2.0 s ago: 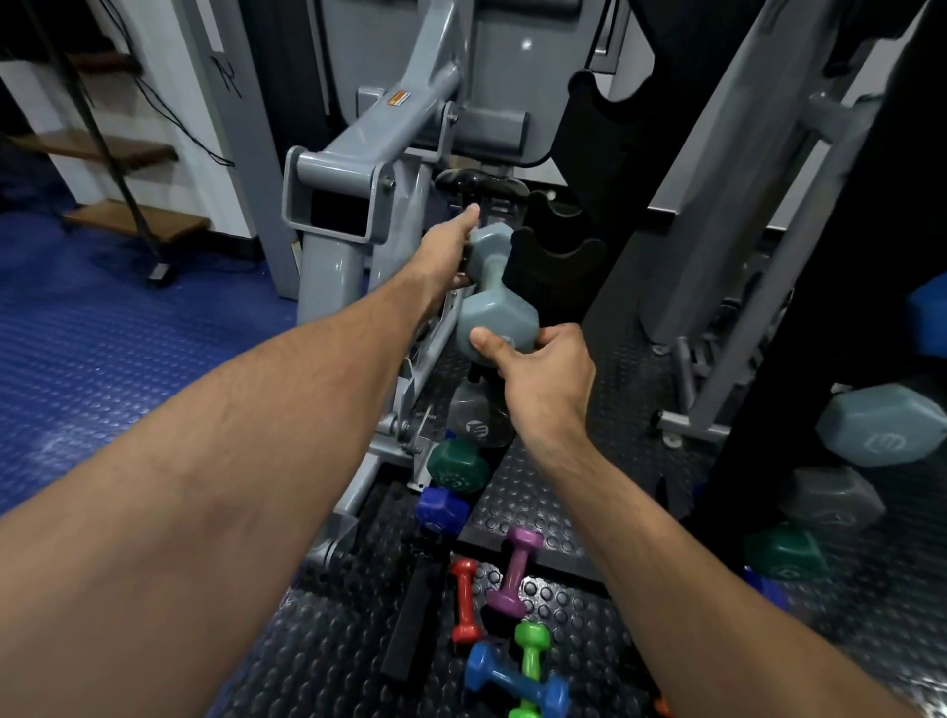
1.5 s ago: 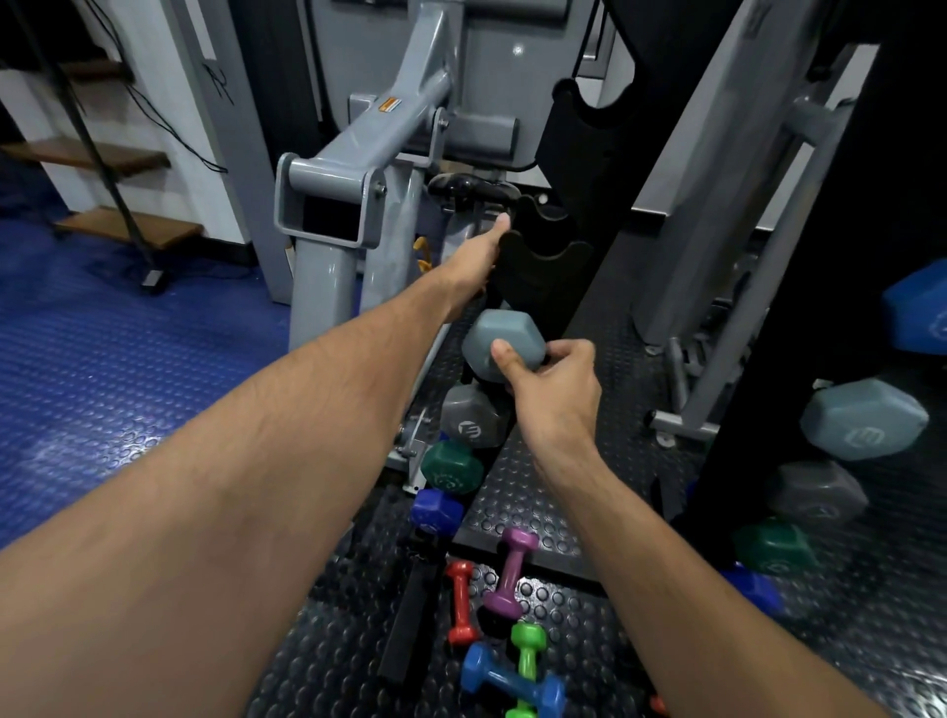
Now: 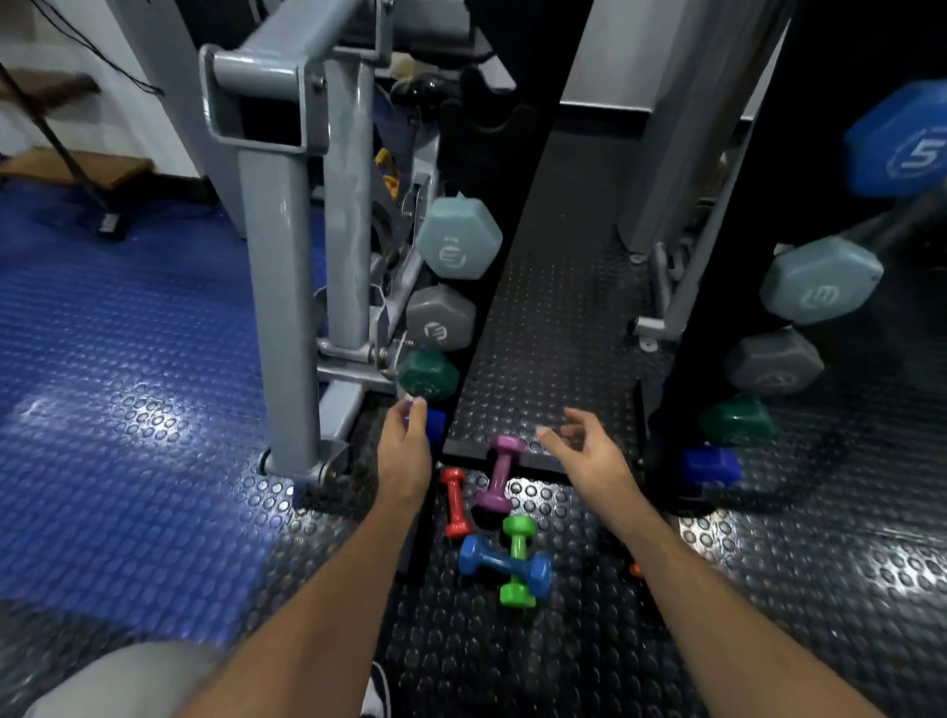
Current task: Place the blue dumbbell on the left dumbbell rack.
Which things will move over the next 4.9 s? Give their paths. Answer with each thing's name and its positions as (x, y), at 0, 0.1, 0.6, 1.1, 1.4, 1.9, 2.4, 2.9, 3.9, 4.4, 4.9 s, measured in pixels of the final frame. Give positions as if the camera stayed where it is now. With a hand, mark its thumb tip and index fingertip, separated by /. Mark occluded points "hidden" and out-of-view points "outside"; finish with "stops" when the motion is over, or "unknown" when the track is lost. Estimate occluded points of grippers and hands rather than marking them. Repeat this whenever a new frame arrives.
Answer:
blue dumbbell: (505, 565) (505, 565) (505, 565) (507, 562) (508, 564) (498, 520) (435, 446) (367, 259) (450, 39) (465, 74) (477, 95)
left hand: (419, 403)/(420, 403) (429, 430)/(431, 434) (476, 507)/(473, 523) (476, 543)/(464, 547) (482, 547)/(471, 551) (470, 519)/(461, 524) (400, 433)/(393, 426) (333, 222)/(324, 229) outside outside/(501, 12) outside/(504, 23)
right hand: (539, 425)/(564, 408) (541, 455)/(566, 441) (542, 537)/(557, 534) (528, 559)/(537, 560) (529, 563)/(536, 565) (520, 518)/(533, 495) (471, 485)/(482, 441) (386, 326)/(416, 271) (415, 65)/(481, 92) (468, 77)/(476, 132) (465, 109)/(505, 44)

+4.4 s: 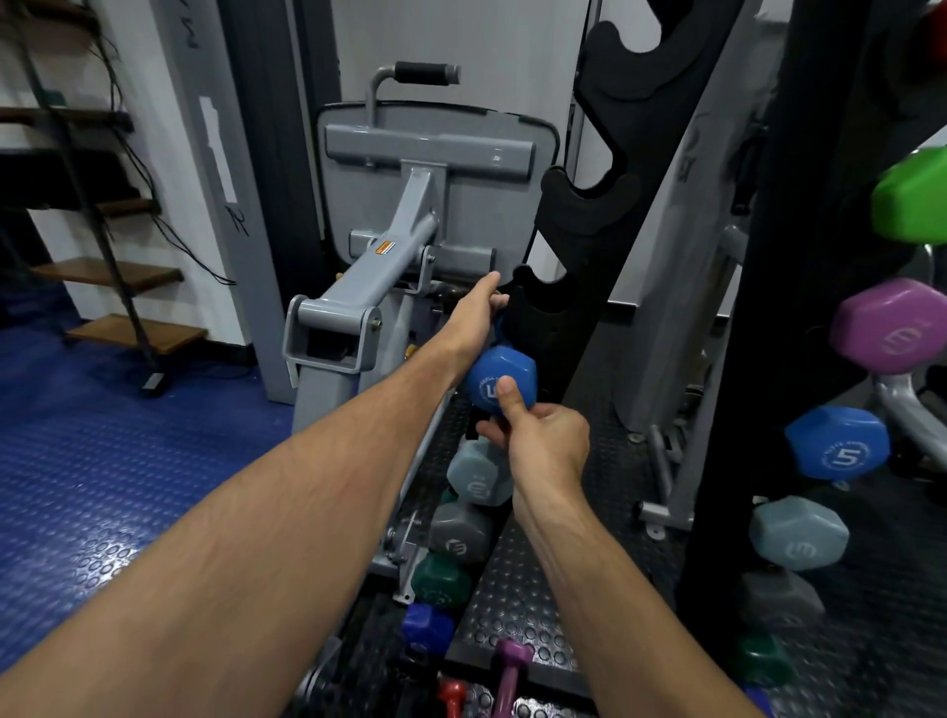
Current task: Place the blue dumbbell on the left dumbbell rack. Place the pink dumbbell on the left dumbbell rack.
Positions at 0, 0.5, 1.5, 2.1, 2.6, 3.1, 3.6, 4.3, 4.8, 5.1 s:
blue dumbbell: (499, 370) (506, 381) stops
pink dumbbell: (507, 678) (507, 678) (507, 678) (507, 678) (509, 684) (512, 686) (516, 679) (474, 649) (429, 538) (431, 442)
left hand: (499, 286)/(524, 326) (500, 294)/(525, 324) (409, 565)/(407, 548) (475, 717)/outside (487, 705)/outside (496, 694)/(507, 708) (497, 697)/(499, 699) (462, 661)/(465, 660) (394, 534)/(391, 536) (386, 420)/(385, 406)
right hand: (502, 379)/(506, 415) (499, 401)/(529, 364) (530, 621)/(567, 566) (525, 715)/(542, 678) (509, 668)/(519, 630) (513, 674)/(518, 649) (519, 664)/(530, 627) (485, 645)/(504, 589) (450, 557)/(483, 496) (430, 516)/(492, 453)

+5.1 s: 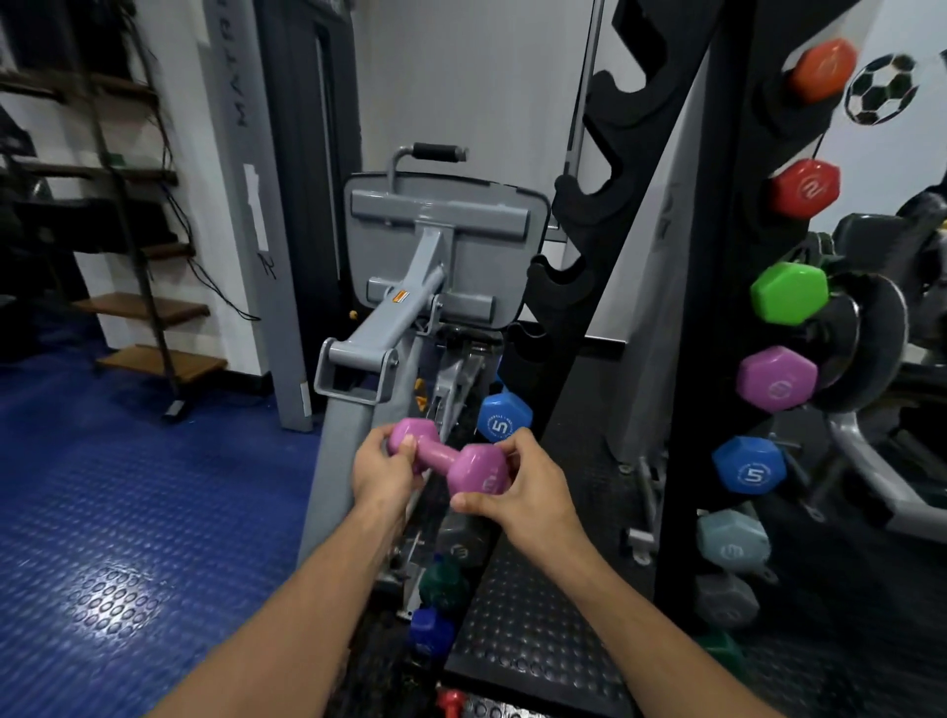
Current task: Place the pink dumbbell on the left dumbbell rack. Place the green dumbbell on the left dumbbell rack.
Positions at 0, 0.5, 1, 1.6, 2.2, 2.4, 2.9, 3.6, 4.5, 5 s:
pink dumbbell: (445, 457) (492, 334) (518, 334) (522, 340) stops
left hand: (408, 442)/(408, 432) (475, 308)/(467, 301) (502, 275)/(517, 303) (513, 278)/(527, 322) (520, 277)/(531, 325) (502, 286)/(516, 318) (455, 526)/(441, 507) outside outside outside
right hand: (446, 508)/(490, 465) (484, 381)/(527, 371) (505, 334)/(535, 357) (511, 343)/(535, 367) (511, 342)/(550, 354) (520, 356)/(558, 355) (515, 571)/(553, 523) outside outside (521, 710)/(528, 697)

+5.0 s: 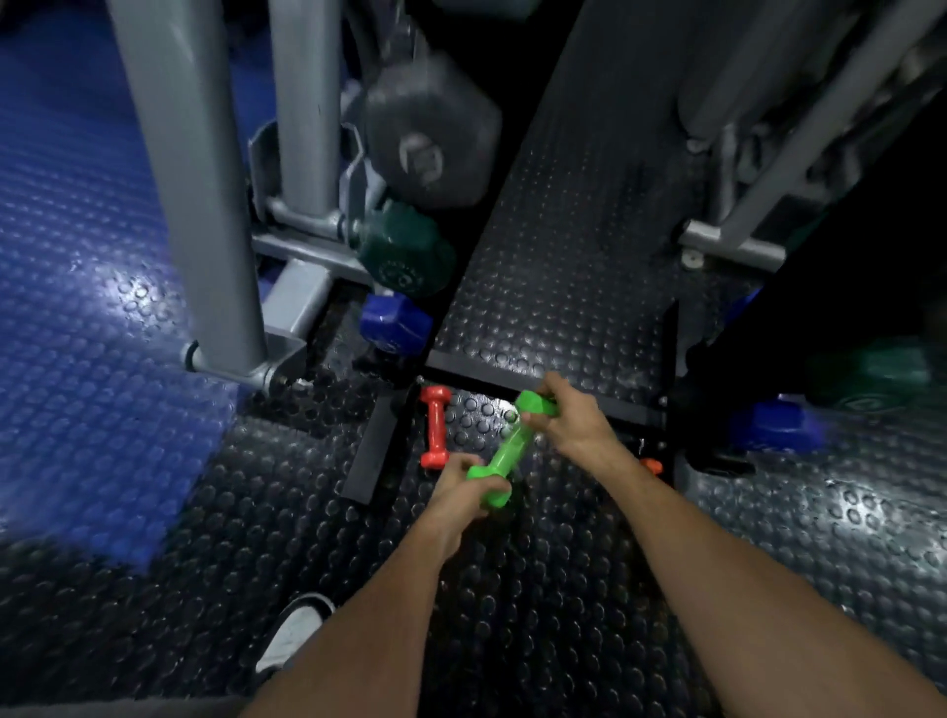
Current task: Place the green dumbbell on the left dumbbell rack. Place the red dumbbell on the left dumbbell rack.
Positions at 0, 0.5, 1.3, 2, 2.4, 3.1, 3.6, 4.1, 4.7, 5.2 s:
bright green dumbbell: (511, 449) (554, 234) hidden hidden hidden hidden hidden hidden hidden hidden
left hand: (509, 487)/(487, 465) (526, 322)/(498, 269) unknown
right hand: (521, 416)/(533, 403) (607, 182)/(638, 184) unknown

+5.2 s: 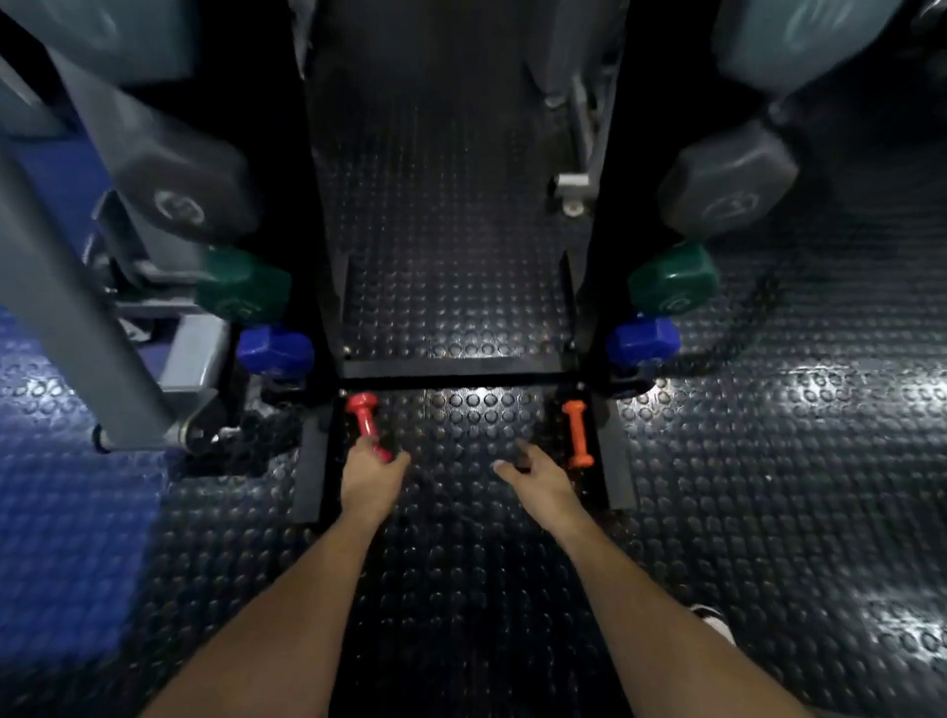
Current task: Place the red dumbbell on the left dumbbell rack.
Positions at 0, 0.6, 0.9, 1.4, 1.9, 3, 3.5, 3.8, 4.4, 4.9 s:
red dumbbell: (367, 425) (369, 429) (367, 431) (385, 426) (373, 382) hidden hidden hidden hidden hidden
left hand: (407, 456)/(387, 453) (393, 454)/(362, 446) (392, 450)/(371, 441) (379, 457)/(371, 452) (348, 412)/(341, 397) unknown
right hand: (496, 459)/(517, 440) (393, 427)/(390, 413) (363, 410)/(360, 389) (399, 406)/(404, 395) (387, 367)/(398, 337) unknown

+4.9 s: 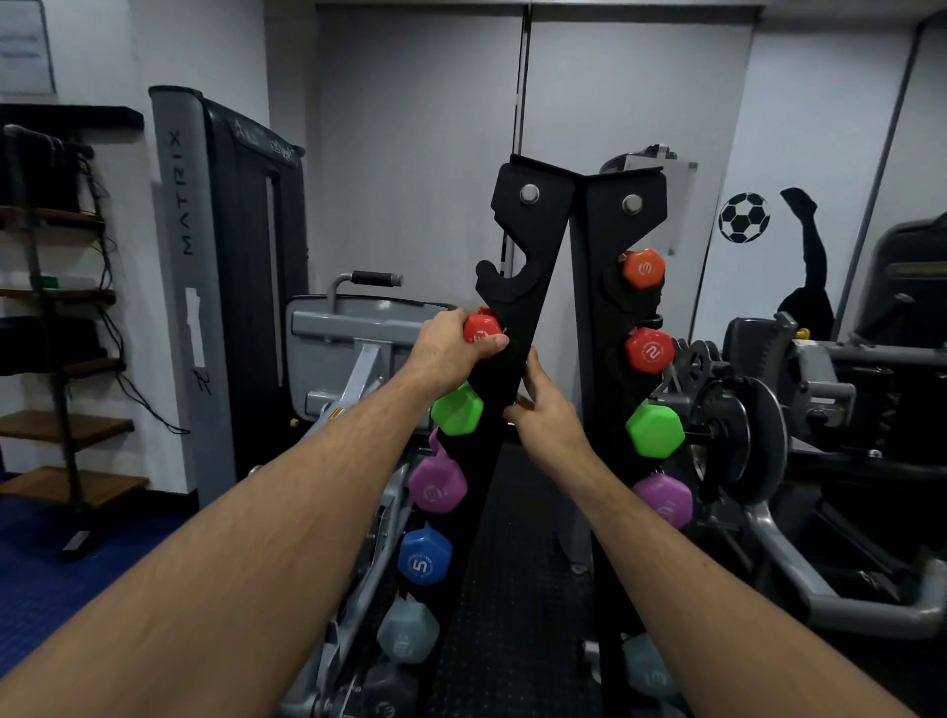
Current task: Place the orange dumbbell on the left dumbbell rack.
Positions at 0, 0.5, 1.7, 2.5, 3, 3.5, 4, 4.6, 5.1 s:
orange dumbbell: outside outside outside outside outside outside outside (463, 580) (404, 338)
left hand: (507, 338)/(482, 326) (508, 337)/(480, 317) outside outside outside outside outside (447, 612)/(434, 588) (423, 356)/(391, 342)
right hand: (503, 404)/(523, 339) (509, 414)/(543, 352) outside outside outside outside outside (501, 551)/(492, 554) (515, 321)/(526, 328)

